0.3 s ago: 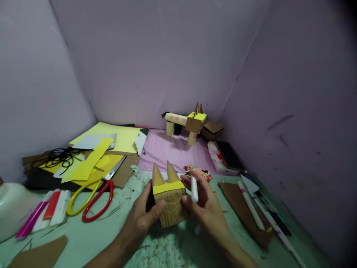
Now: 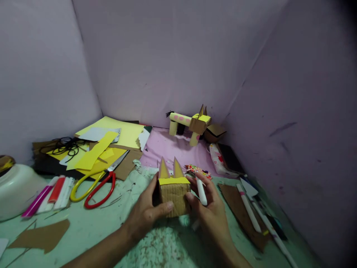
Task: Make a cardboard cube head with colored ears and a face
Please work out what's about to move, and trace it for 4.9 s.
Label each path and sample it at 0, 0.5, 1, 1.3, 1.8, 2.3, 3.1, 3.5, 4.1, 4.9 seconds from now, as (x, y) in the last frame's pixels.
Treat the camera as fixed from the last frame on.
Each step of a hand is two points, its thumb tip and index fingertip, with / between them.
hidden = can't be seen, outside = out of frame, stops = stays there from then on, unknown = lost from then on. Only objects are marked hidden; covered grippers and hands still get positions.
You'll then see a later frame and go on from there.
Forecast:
white marker with blue tip: (201, 191) (211, 201) (215, 214) (213, 218) (217, 217) (211, 218) stops
left hand: (176, 204)/(169, 171) (177, 203)/(175, 177) stops
right hand: (190, 190)/(197, 175) (212, 195)/(193, 180) (187, 199)/(189, 202) (183, 200)/(181, 201) (192, 196)/(182, 194) (186, 202)/(187, 206) (185, 200)/(186, 204) (184, 200)/(185, 203) (184, 200)/(185, 203) (183, 200)/(184, 206)

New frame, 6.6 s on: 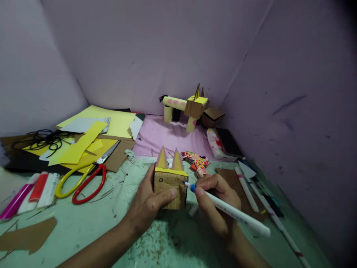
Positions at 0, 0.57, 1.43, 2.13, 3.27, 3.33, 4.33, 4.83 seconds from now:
white marker with blue tip: (228, 208) (221, 210) (219, 208) (222, 208) (216, 201) (216, 200) (217, 200) (221, 200)
left hand: (177, 188)/(166, 161) (170, 185)/(160, 162) (171, 185)/(161, 164) (171, 185)/(162, 163) (174, 182)/(164, 162) stops
right hand: (197, 189)/(199, 196) (193, 189)/(195, 194) (191, 190)/(193, 197) (194, 187)/(196, 193) (191, 182)/(192, 188) (191, 182)/(192, 188) (192, 183)/(193, 191) (195, 182)/(196, 189)

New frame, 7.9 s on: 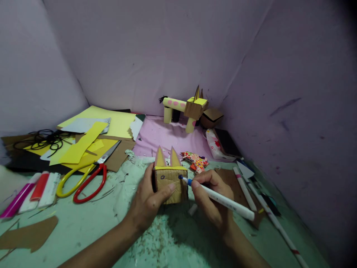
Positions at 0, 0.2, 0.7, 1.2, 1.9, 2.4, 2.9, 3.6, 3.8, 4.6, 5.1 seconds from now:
white marker with blue tip: (219, 197) (218, 197) (219, 197) (217, 198) (219, 197) (218, 198) (217, 200) (215, 201) (216, 201) (219, 200) (227, 197)
right hand: (194, 181)/(194, 188) (195, 181)/(194, 188) (194, 180)/(195, 188) (191, 181)/(192, 188) (194, 179)/(195, 187) (193, 181)/(194, 188) (192, 183)/(192, 189) (190, 182)/(190, 188) (191, 182)/(191, 189) (193, 182)/(194, 189) (201, 181)/(203, 188)

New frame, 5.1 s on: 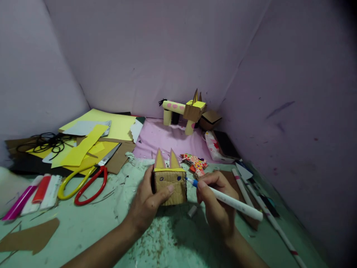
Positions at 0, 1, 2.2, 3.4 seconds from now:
white marker with blue tip: (224, 198) (217, 199) (205, 195) (199, 203)
left hand: (174, 183)/(164, 164) (173, 184)/(165, 164) (172, 184)/(164, 164) (166, 189)/(158, 164)
right hand: (199, 182)/(201, 190) (193, 183)/(195, 190) (181, 183)/(182, 189) (176, 186)/(176, 191)

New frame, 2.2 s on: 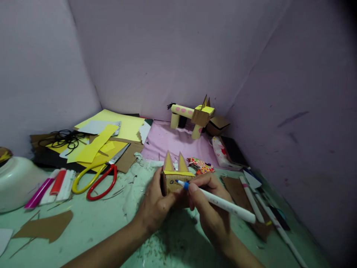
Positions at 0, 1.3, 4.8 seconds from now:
white marker with blue tip: (216, 200) (209, 207) (210, 206)
left hand: (182, 187)/(173, 166) (174, 191)/(167, 166) unknown
right hand: (191, 186)/(192, 192) (186, 189)/(185, 193) (185, 189)/(185, 195)

